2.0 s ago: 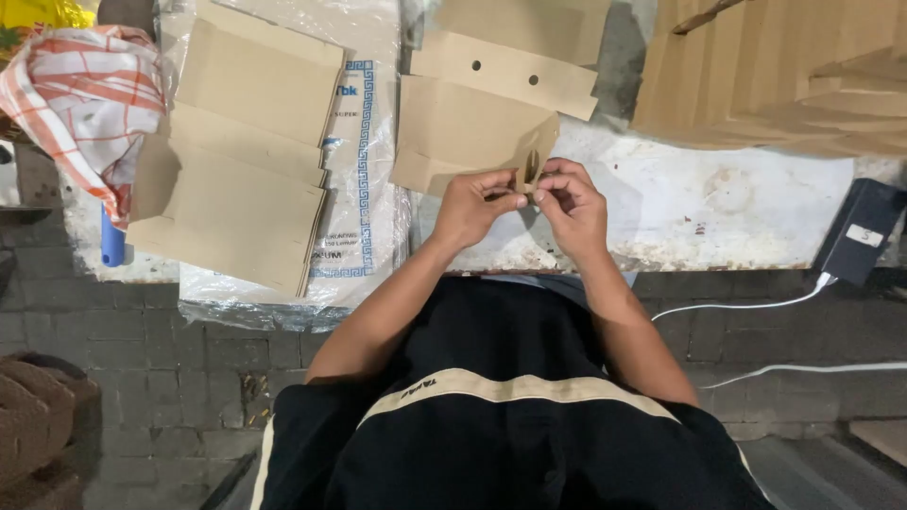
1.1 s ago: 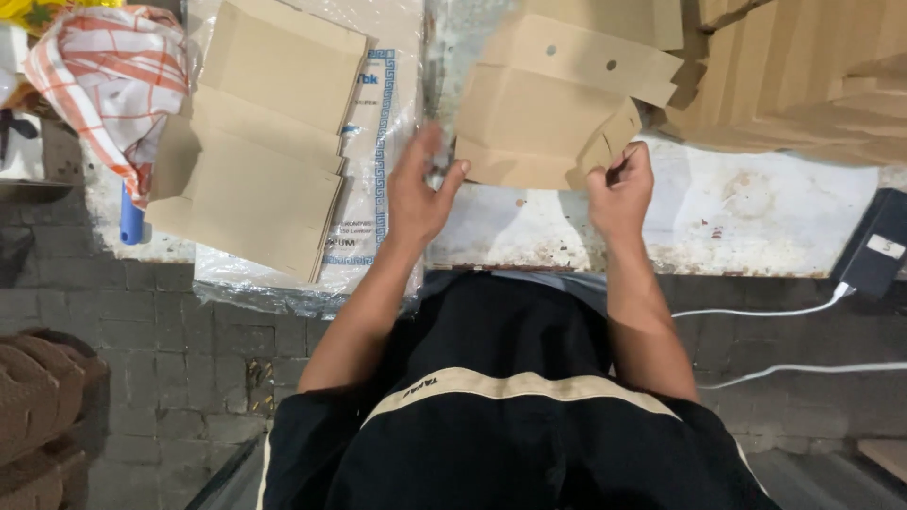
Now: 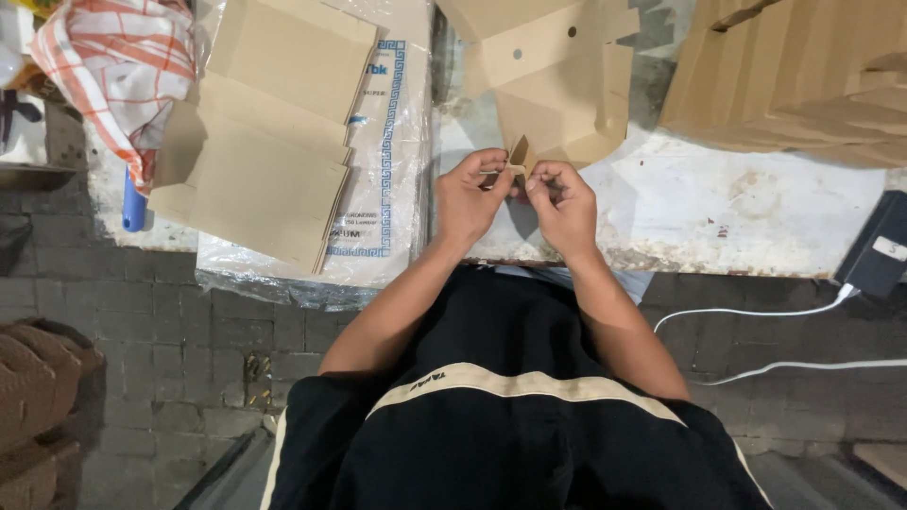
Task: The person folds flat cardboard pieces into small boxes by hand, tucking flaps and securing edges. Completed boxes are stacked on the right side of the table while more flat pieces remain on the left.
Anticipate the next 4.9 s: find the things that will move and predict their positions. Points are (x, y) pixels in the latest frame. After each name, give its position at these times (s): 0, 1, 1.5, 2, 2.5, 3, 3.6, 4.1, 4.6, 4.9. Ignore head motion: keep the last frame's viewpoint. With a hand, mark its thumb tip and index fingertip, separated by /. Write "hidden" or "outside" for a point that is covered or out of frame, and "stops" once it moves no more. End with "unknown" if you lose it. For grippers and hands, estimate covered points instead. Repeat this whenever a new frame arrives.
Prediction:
brown cardboard box blank with two holes: (550, 64) (550, 98) (543, 102) (538, 100) (538, 78) (523, 90) (513, 103) (508, 105) (551, 105) (566, 120)
left hand: (508, 172)/(503, 153) (478, 180)/(468, 185) (530, 466)/(532, 472) (499, 342)/(506, 350) (571, 149)/(575, 146) (574, 93)/(576, 91) (561, 155)/(564, 147) (554, 152)/(559, 145) (543, 171)/(546, 161) (501, 175)/(462, 120)
right hand: (533, 180)/(533, 172) (609, 187)/(639, 184) (574, 167)/(643, 132) (574, 159)/(636, 120) (579, 160)/(624, 113) (587, 142)/(596, 139) (578, 145)/(577, 155) (578, 151)/(570, 149) (583, 162)/(590, 144) (594, 159)/(610, 129)

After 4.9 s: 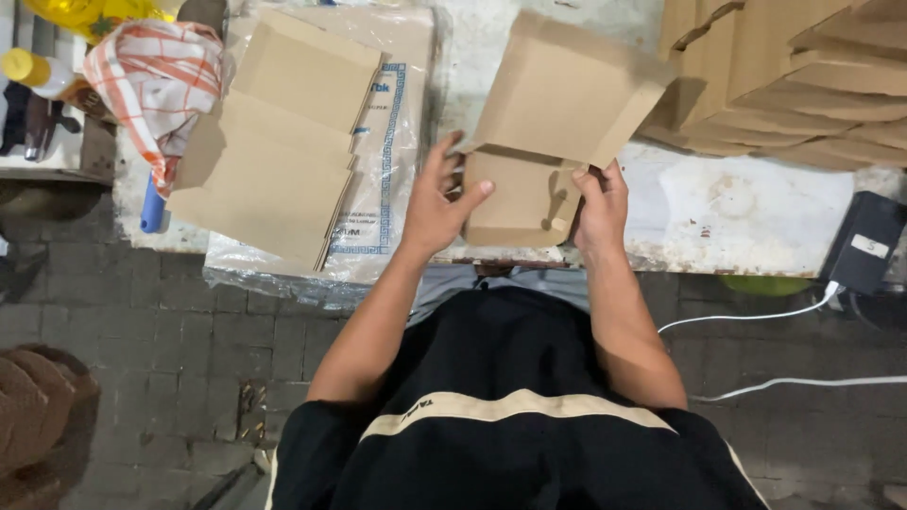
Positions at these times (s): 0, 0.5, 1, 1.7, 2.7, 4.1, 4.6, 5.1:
brown cardboard box blank with two holes: (550, 135) (550, 173) (559, 168) (567, 225) (522, 214) (476, 161) stops
left hand: (491, 179)/(456, 132) (521, 202)/(519, 166) (511, 211)/(509, 207) (525, 211)/(524, 207) (450, 193)/(469, 162) (508, 205)/(503, 208) stops
right hand: (580, 173)/(593, 148) (545, 214)/(548, 189) (540, 196)/(549, 187) (540, 202)/(545, 205) (591, 206)/(623, 163) (528, 210)/(529, 199) (524, 214)/(533, 212) (519, 218)/(527, 209)

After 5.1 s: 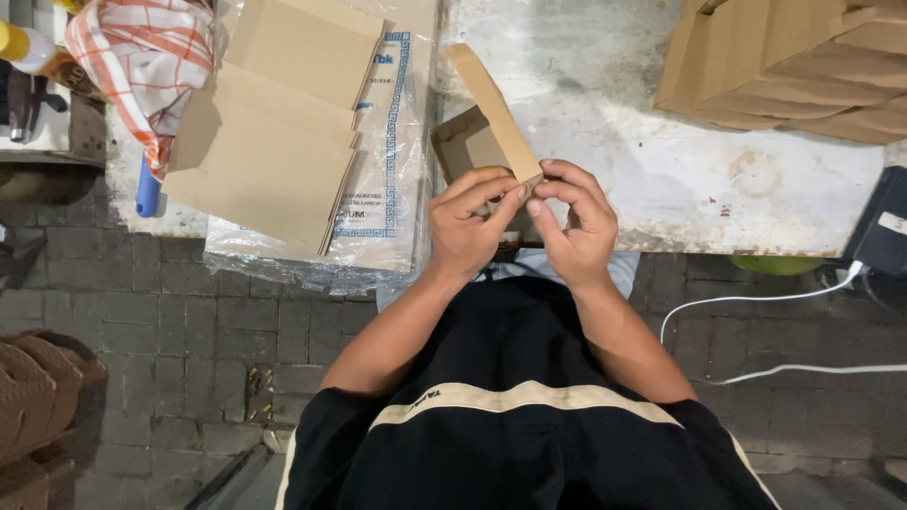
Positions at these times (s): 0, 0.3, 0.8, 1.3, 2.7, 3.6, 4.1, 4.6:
brown cardboard box blank with two holes: (489, 135) (493, 132) (487, 135) (486, 136) (541, 137) (555, 141) (531, 156) (516, 134)
left hand: (519, 187)/(519, 184) (521, 185)/(524, 181) (525, 190)/(528, 188) (521, 195)/(527, 198) (539, 197)/(542, 190) (536, 197)/(546, 193) (489, 174)/(495, 159) (453, 176)/(448, 148)
right hand: (532, 197)/(540, 187) (536, 193)/(540, 187) (538, 192)/(540, 189) (526, 200)/(546, 185) (561, 197)/(561, 185) (554, 185)/(556, 172) (552, 200)/(575, 159) (553, 208)/(585, 171)

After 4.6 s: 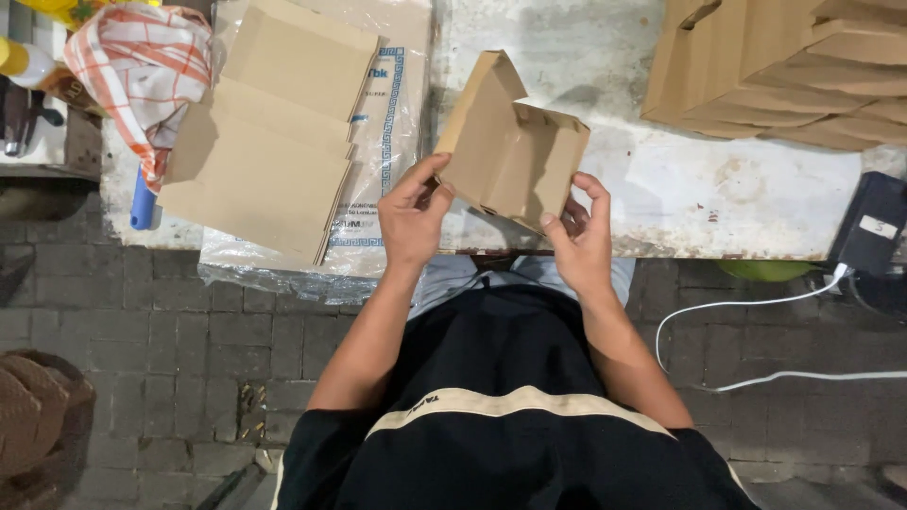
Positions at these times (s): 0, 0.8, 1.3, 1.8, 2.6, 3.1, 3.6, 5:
brown cardboard box blank with two holes: (510, 144) (518, 152) (658, 117) hidden hidden hidden hidden hidden
brown cardboard box blank with one hole: (275, 130) (275, 130) (275, 130) (275, 130) (263, 133) (265, 130) (271, 137) (410, 148)
left hand: (449, 186)/(444, 158) (508, 216)/(511, 200) (564, 200)/(577, 201) outside (343, 201)/(317, 189) (296, 175)/(276, 191) (281, 183)/(286, 184) (427, 191)/(428, 191)
right hand: (547, 216)/(578, 179) (525, 232)/(542, 174) (613, 215)/(634, 199) (612, 216)/(608, 209) (601, 208)/(598, 208) (598, 212)/(598, 212) (598, 210)/(597, 208) (485, 204)/(470, 160)

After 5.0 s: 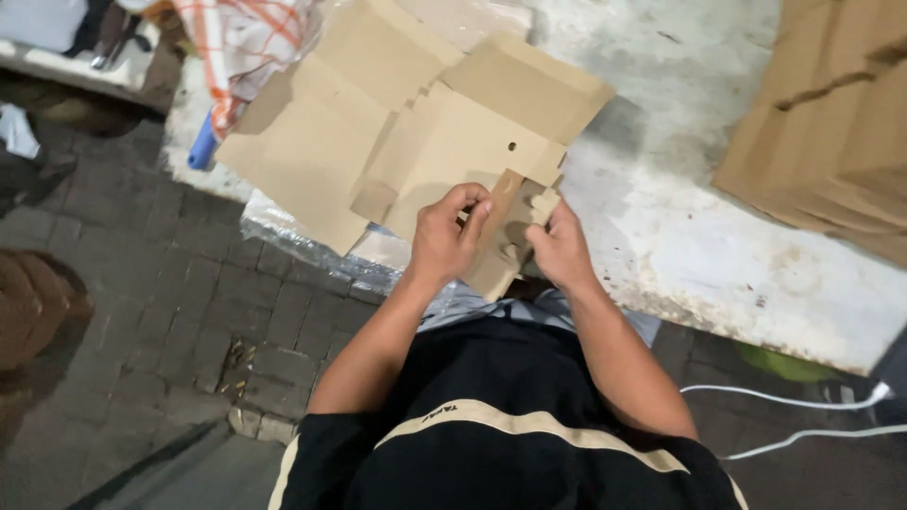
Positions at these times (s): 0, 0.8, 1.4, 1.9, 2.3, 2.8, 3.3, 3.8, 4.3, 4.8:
brown cardboard box blank with one hole: (482, 156) (494, 69) (631, 61) outside outside outside outside (641, 3) (667, 34) outside
left hand: (486, 201)/(487, 201) (481, 185)/(487, 168) (625, 179)/(612, 180) (616, 101)/(618, 101) (621, 102)/(629, 90) (623, 109)/(629, 89) (608, 103)/(634, 69) (600, 122)/(636, 57) (594, 71)/(592, 81) (581, 65)/(594, 64)
right hand: (533, 227)/(529, 181) (546, 165)/(529, 155) (662, 129)/(663, 122) (658, 86)/(661, 86) (636, 99)/(657, 82) (642, 101)/(645, 97) (624, 105)/(632, 100) (634, 111)/(652, 104) (728, 97)/(743, 92) (590, 135)/(610, 84)

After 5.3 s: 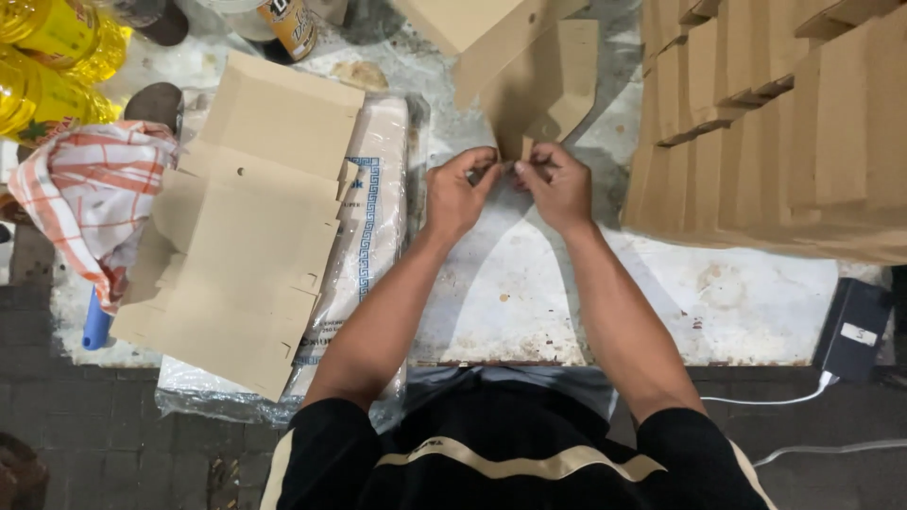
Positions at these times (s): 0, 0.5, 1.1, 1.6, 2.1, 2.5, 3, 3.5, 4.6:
brown cardboard box blank with one hole: (524, 64) (509, 81) (505, 79) (513, 82) (514, 89) (533, 115) (473, 105) (440, 183) (493, 191)
left hand: (502, 166)/(499, 156) (497, 162)/(493, 156) (493, 167)/(484, 150) (501, 171)/(500, 164) (455, 155)/(447, 163) (453, 151)/(449, 118) (500, 153)/(499, 146) (504, 168)/(498, 175) (481, 172)/(472, 168)
right hand: (520, 163)/(530, 156) (511, 170)/(512, 155) (510, 174)/(507, 156) (515, 172)/(510, 154) (558, 156)/(571, 141) (542, 155)/(607, 110) (495, 204)/(534, 166) (523, 170)/(532, 185) (531, 174)/(552, 135)

